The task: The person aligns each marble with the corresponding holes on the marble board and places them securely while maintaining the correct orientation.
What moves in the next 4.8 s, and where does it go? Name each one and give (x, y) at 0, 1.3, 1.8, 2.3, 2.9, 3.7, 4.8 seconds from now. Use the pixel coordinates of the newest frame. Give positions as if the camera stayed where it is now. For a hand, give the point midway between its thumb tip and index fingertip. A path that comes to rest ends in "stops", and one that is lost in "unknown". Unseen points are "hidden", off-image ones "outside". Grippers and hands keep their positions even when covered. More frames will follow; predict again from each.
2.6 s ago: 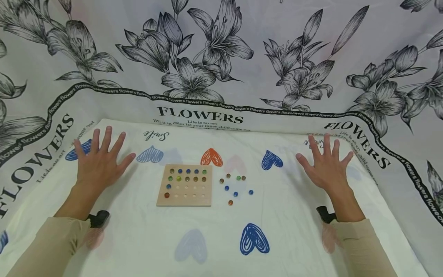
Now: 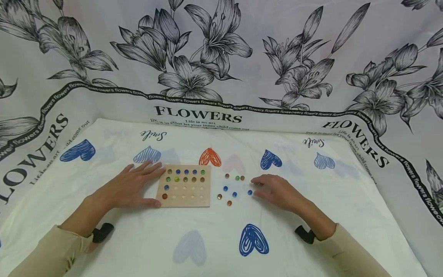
blue glass marble: (250, 192) (250, 192) (244, 189) (233, 186) (208, 183) (180, 187) (176, 187)
right hand: (249, 189) (244, 195) (240, 193) (227, 187) (202, 186) (173, 189) (168, 189)

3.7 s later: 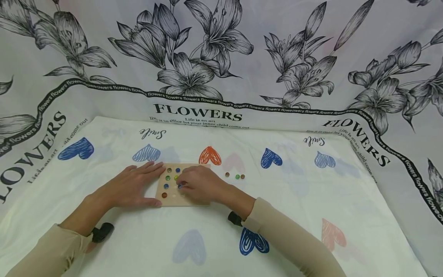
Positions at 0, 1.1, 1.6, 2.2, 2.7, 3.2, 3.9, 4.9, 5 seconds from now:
blue glass marble: (235, 193) (235, 193) hidden hidden (234, 193) (234, 193) (206, 187) (176, 193) (175, 194)
right hand: (173, 188) (168, 188) (190, 186) (224, 191) (227, 195) (227, 195) (199, 191) (168, 197) (167, 197)

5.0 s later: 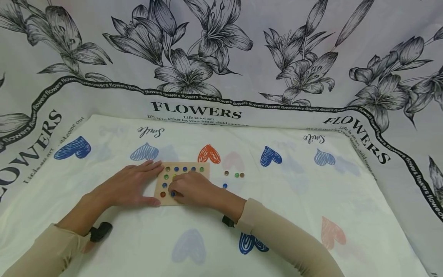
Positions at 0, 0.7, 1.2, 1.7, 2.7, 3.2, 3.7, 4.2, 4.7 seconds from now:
amber glass marble: (229, 201) (229, 201) (229, 201) (229, 201) (223, 196) (203, 189) (187, 184) (183, 184) (183, 185)
right hand: (165, 197) (176, 193) (209, 195) (221, 203) (214, 200) (194, 193) (179, 188) (174, 188) (173, 187)

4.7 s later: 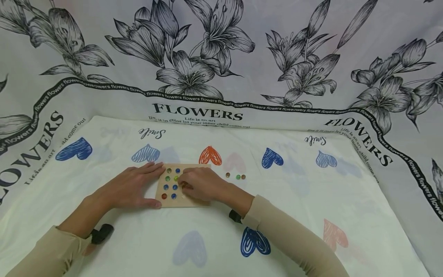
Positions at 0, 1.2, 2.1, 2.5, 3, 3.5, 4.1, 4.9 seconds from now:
amber glass marble: hidden hidden (220, 196) (219, 194) (211, 191) (193, 194) (183, 195) (183, 196)
right hand: (174, 189) (210, 194) (213, 198) (212, 197) (204, 195) (187, 198) (176, 198) (193, 188)

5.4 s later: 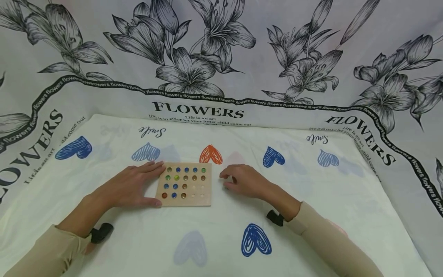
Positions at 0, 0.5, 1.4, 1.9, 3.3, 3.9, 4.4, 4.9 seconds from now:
blue glass marble: hidden (227, 187) (223, 185) (208, 185) (193, 186) stops
right hand: (216, 183) (220, 188) (216, 188) (201, 188) (197, 183) (225, 173) (237, 175) (238, 178)

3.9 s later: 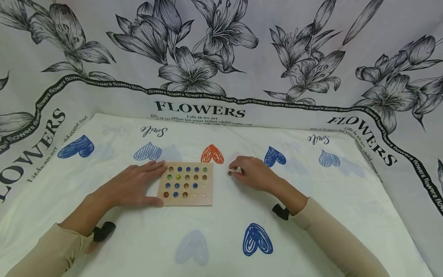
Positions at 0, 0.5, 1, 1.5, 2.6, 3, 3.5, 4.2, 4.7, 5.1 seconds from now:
brown glass marble: hidden hidden (246, 175) (245, 174) (231, 172) (213, 181) (198, 191) (195, 195) stops
right hand: (226, 173) (238, 174) (240, 177) (239, 177) (224, 175) (207, 184) (192, 194) (195, 190) (221, 174) (231, 176)

